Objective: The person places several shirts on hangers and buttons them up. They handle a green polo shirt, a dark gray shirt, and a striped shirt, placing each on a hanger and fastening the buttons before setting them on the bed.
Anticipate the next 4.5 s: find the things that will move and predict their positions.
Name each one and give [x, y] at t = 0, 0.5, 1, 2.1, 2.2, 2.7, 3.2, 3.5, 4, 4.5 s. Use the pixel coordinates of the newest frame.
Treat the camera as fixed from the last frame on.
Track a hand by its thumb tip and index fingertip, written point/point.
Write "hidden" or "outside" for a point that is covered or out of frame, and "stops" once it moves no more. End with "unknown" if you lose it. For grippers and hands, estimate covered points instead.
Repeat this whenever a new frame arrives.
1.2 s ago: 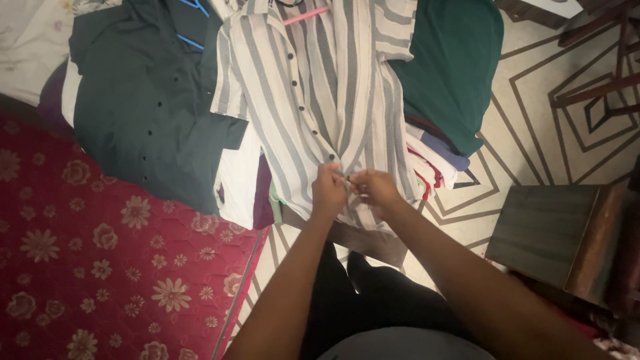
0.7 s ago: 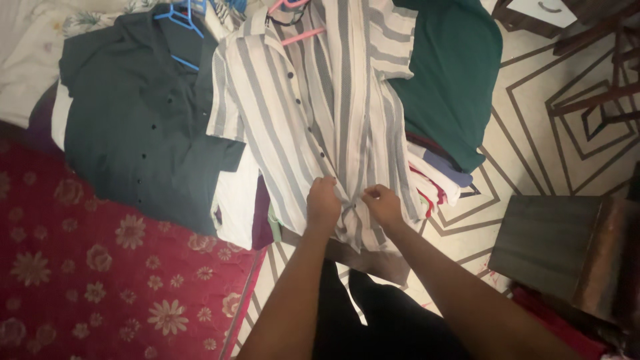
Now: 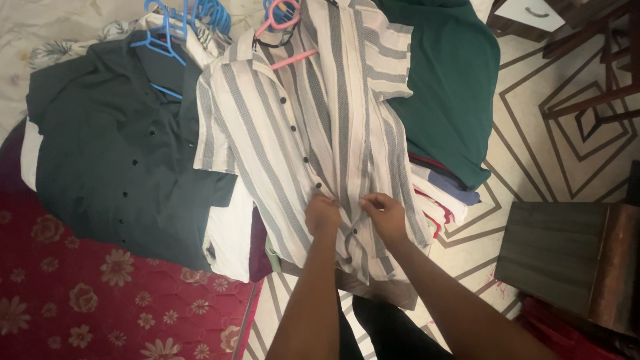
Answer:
left hand: [334, 203]/[330, 202] [333, 202]/[331, 200] [331, 207]/[330, 203] [337, 197]/[334, 198] [335, 195]/[333, 197] [327, 195]/[322, 187] [333, 207]/[330, 193] [322, 180]/[324, 170] [316, 187]/[314, 183] [316, 183]/[315, 180]
right hand: [363, 204]/[364, 201] [358, 204]/[356, 202] [343, 207]/[340, 205] [338, 208]/[344, 202] [338, 210]/[340, 205] [337, 207]/[338, 204] [349, 211]/[349, 209] [352, 186]/[358, 182] [348, 184]/[351, 184] [331, 185]/[333, 184]

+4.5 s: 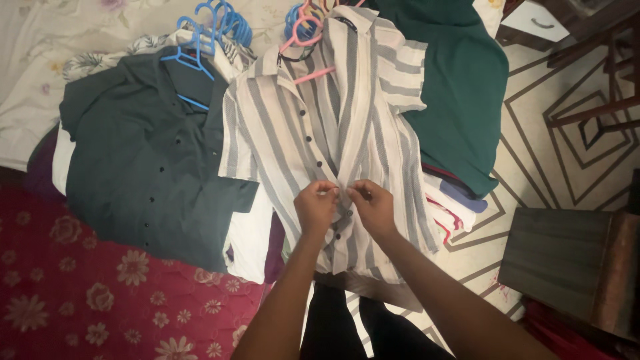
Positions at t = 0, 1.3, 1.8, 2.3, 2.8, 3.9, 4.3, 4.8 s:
left hand: [335, 188]/[334, 185] [343, 185]/[342, 180] [342, 182]/[340, 186] [340, 180]/[335, 172] [346, 180]/[344, 185] [345, 179]/[335, 178] [350, 176]/[351, 186] [344, 170]/[342, 179]

